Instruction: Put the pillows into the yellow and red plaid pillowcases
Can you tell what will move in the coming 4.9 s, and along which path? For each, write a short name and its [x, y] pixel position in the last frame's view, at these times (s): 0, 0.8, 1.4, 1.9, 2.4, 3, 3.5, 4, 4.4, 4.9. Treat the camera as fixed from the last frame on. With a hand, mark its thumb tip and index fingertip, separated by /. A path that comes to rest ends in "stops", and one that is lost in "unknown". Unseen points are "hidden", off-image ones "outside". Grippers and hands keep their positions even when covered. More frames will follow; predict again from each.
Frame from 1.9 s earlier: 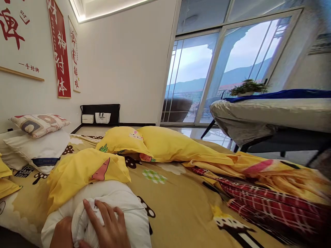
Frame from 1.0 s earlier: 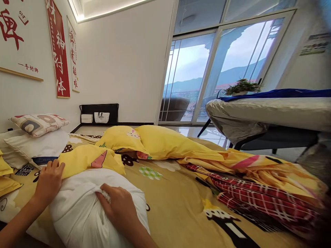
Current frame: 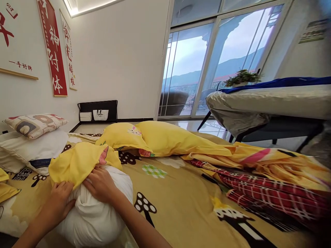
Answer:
white pillow: [96, 207] [117, 201] [105, 156] [110, 178] [96, 204] [73, 205] [99, 206] [126, 199] [118, 190] [115, 192]
yellow pillowcase: [83, 162] [81, 163] [69, 150] [78, 153] [79, 166] [71, 156] [85, 153] [103, 146] [113, 142] [116, 140]
left hand: [71, 197]/[75, 192] [71, 184]/[74, 191] [68, 174]/[74, 167] [65, 173]/[65, 178] [61, 216]/[73, 211] [61, 170]/[67, 166] [78, 163]/[84, 157] unknown
right hand: [83, 180]/[84, 179] [92, 240]/[83, 229] [70, 173]/[65, 167] [104, 209]/[96, 198] [86, 214]/[86, 197] [47, 231]/[45, 223] [64, 222]/[57, 222] [74, 227]/[78, 210] [86, 218]/[86, 188] [99, 178]/[98, 167]

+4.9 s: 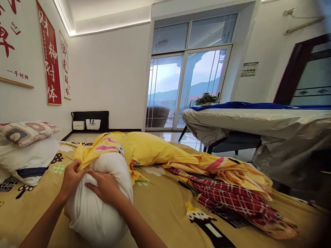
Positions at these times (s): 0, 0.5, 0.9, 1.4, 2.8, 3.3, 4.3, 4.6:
white pillow: [101, 196] [96, 191] [97, 189] [93, 184] [77, 173] [73, 174] [76, 187] [76, 183]
yellow pillowcase: [103, 148] [102, 147] [106, 146] [109, 149] [103, 164] [94, 172] [83, 222] [83, 215]
left hand: [84, 169]/[83, 171] [62, 183]/[64, 184] [66, 174]/[68, 173] [61, 178]/[63, 177] [51, 173]/[52, 171] [54, 179]/[52, 185] [83, 211]/[83, 223] [73, 198]/[74, 218]
right hand: [88, 183]/[87, 173] [73, 185]/[79, 169] [83, 200]/[78, 189] [74, 198]/[70, 189] [76, 203]/[71, 197] [82, 199]/[82, 197] [91, 218]/[94, 214] [97, 193]/[105, 195]

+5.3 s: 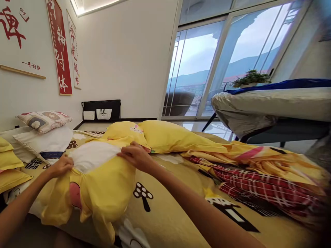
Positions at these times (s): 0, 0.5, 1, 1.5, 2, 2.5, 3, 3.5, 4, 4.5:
white pillow: [93, 157] [82, 173] [77, 182] [80, 170] [108, 160] [122, 162] [122, 149] [119, 147] [116, 159] [114, 155]
yellow pillowcase: [98, 185] [111, 191] [108, 191] [105, 188] [119, 186] [131, 188] [131, 178] [130, 178] [123, 187] [128, 186]
left hand: [73, 164]/[68, 167] [66, 159]/[59, 165] [59, 164]/[61, 161] [60, 154]/[61, 154] [70, 141]/[74, 137] [82, 151]/[85, 150] [81, 138]/[81, 138] [78, 138]/[81, 138] [92, 158]/[94, 160] [105, 174]/[95, 176]
right hand: [117, 153]/[128, 159] [68, 223]/[80, 223] [110, 156]/[114, 151] [114, 148]/[111, 148] [155, 137]/[149, 136] [175, 147]/[165, 143] [183, 137]/[172, 132] [178, 130]/[167, 125] [147, 158]/[137, 155] [125, 154]/[133, 162]

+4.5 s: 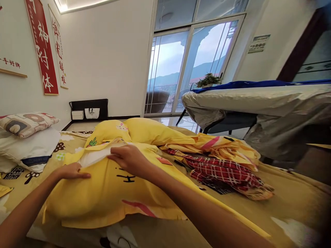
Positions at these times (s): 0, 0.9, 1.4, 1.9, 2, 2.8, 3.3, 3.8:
white pillow: [98, 156] [111, 166] [114, 166] [100, 155] [99, 141] [94, 153] [95, 181] [95, 180]
yellow pillowcase: [111, 186] [121, 201] [121, 201] [109, 181] [108, 172] [106, 185] [100, 202] [107, 195]
left hand: [90, 176]/[80, 179] [80, 165]/[79, 164] [73, 160]/[73, 160] [56, 144]/[63, 137] [56, 142]/[62, 132] [54, 147]/[63, 142] [50, 173]/[61, 164] [81, 176]/[95, 171]
right hand: [108, 155]/[115, 161] [144, 161]/[151, 167] [166, 161]/[163, 160] [153, 140]/[149, 139] [148, 132]/[143, 130] [150, 132]/[139, 124] [137, 169]/[123, 157] [106, 139]/[100, 140]

